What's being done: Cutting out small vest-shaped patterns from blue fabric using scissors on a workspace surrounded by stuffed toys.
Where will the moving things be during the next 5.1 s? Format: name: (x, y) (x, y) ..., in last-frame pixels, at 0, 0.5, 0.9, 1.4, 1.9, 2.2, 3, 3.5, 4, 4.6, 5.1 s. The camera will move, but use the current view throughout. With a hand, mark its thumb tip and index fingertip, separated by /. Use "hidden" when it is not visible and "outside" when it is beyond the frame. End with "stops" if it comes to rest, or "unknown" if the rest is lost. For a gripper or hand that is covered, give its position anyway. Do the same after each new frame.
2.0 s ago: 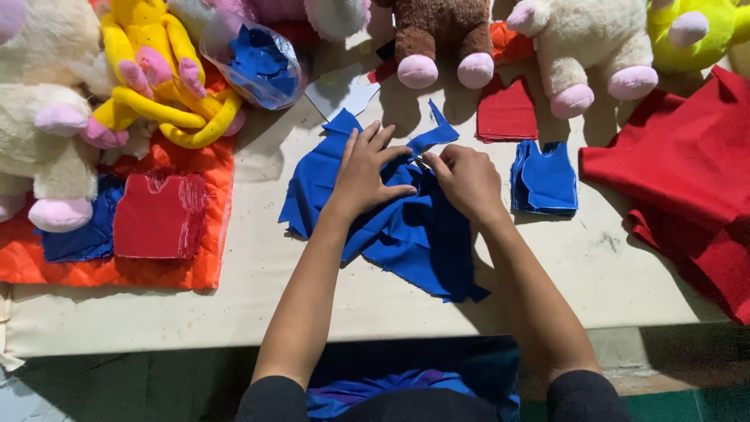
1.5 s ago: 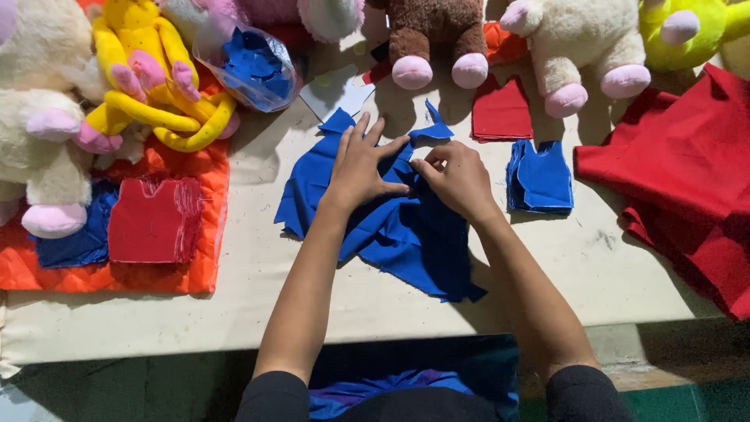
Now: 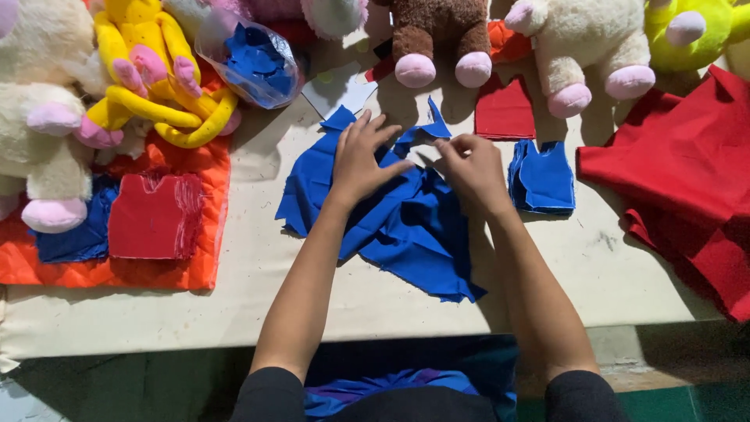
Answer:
small red-handled thread snips: (434, 144) (429, 143) (422, 157) (414, 158) (410, 152) (413, 153) (455, 126) (437, 141) (473, 114) (449, 123) (423, 135)
narrow blue fabric scrap: (429, 129) (404, 120) (401, 121) (403, 118) (405, 118) (406, 117) (420, 127) (415, 148) (428, 135) (404, 130) (392, 124)
left hand: (416, 168)/(401, 129) (386, 128)/(387, 127) (396, 162)/(392, 138) (397, 164)/(391, 141) (396, 161)/(396, 135) (393, 159)/(394, 135) (401, 126)/(403, 126) (422, 143)/(421, 137) (411, 132)/(413, 137) (400, 156)/(424, 135) (404, 141)/(397, 113)
right hand: (436, 142)/(441, 152) (426, 143)/(430, 146) (424, 155)/(430, 159) (409, 154)/(414, 157) (406, 148)/(412, 154) (409, 145)/(416, 152) (441, 137)/(437, 146) (415, 152)/(413, 140) (450, 127)/(451, 132) (428, 134)/(425, 135) (427, 124)/(416, 150)

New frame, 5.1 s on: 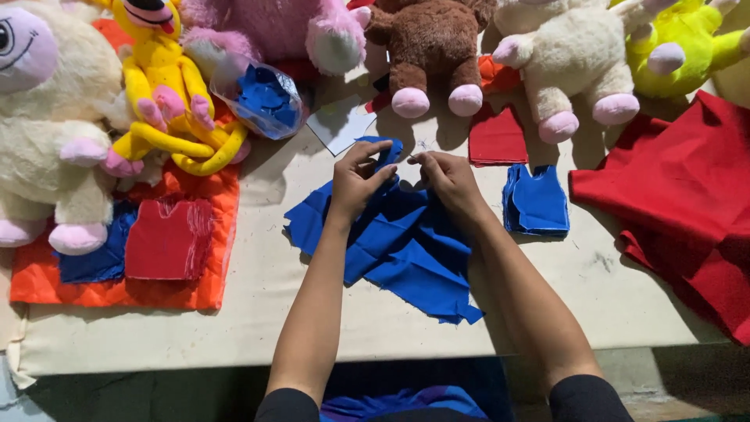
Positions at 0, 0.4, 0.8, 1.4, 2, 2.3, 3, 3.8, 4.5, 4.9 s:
small red-handled thread snips: (416, 161) (419, 164) (417, 170) (418, 167) (418, 170) (417, 171) (416, 171) (417, 171) (424, 161) (431, 164)
narrow blue fabric scrap: (387, 151) (387, 151) (397, 156) (393, 153) (398, 155) (402, 160) (405, 162) (400, 161) (286, 86) (261, 92)
left hand: (399, 166)/(392, 140) (391, 163)/(390, 138) (399, 172)/(400, 143) (394, 167)/(390, 138) (398, 172)/(395, 140) (404, 176)/(404, 143) (406, 178)/(409, 144) (405, 175)/(404, 145) (295, 68)/(276, 65) (338, 114)/(324, 92)
right hand: (420, 151)/(410, 174) (420, 157)/(412, 176) (420, 165)/(416, 181) (424, 163)/(418, 181) (423, 164)/(418, 182) (419, 165)/(417, 180) (418, 170)/(417, 187) (421, 168)/(419, 185) (428, 156)/(421, 175) (415, 172)/(418, 175)

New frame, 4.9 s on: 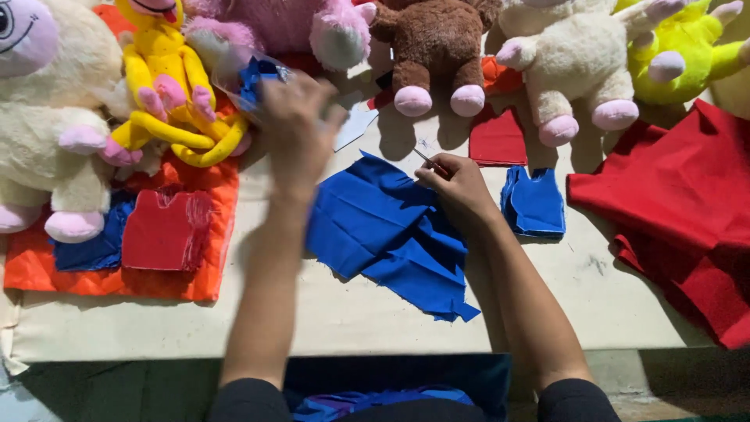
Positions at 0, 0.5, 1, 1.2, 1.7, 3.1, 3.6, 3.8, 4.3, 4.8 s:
large blue fabric piece: (384, 232) (387, 228) (392, 232) (390, 231) (394, 229) (347, 221) (348, 228) (358, 222) (352, 232) (348, 218)
small red-handled thread snips: (432, 164) (436, 182) (440, 176) (441, 173) (451, 182) (458, 164) (439, 195) (462, 169) (452, 163) (442, 164)
left hand: (341, 111)/(328, 88) (360, 148)/(362, 141) (359, 167)/(371, 136) (400, 189)/(399, 158) (407, 207)/(395, 160) (382, 264)/(325, 223) (412, 240)/(388, 181) (419, 243)/(406, 174) (414, 219)/(350, 182) (344, 268)/(334, 248)
right hand: (416, 171)/(418, 175) (421, 191)/(423, 190) (426, 193)/(426, 188) (423, 193)/(433, 188) (433, 212)/(434, 198) (443, 163)/(448, 157) (446, 204)/(444, 201) (453, 175)/(452, 168) (450, 171)/(456, 159) (445, 174)/(448, 168)

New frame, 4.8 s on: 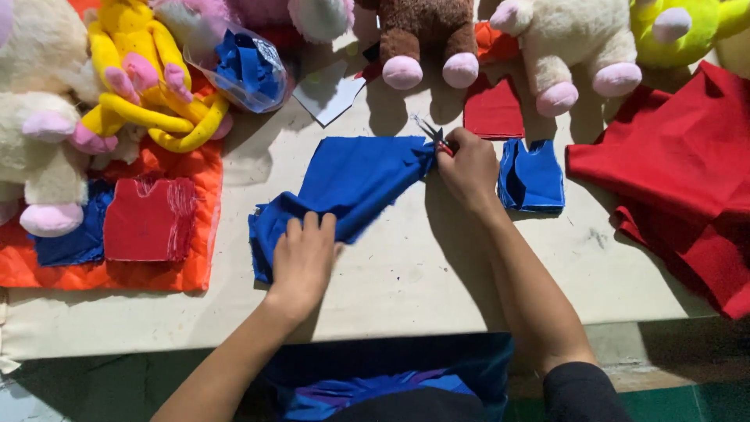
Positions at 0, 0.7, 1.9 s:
large blue fabric piece: (337, 197) (347, 223) (348, 224)
small red-handled thread snips: (437, 138) (456, 146) (436, 155)
left hand: (338, 250)/(326, 230) (434, 190)/(413, 137) (431, 189)/(407, 132)
right hand: (440, 150)/(443, 143) (455, 134)/(453, 158) (426, 151)/(453, 177)

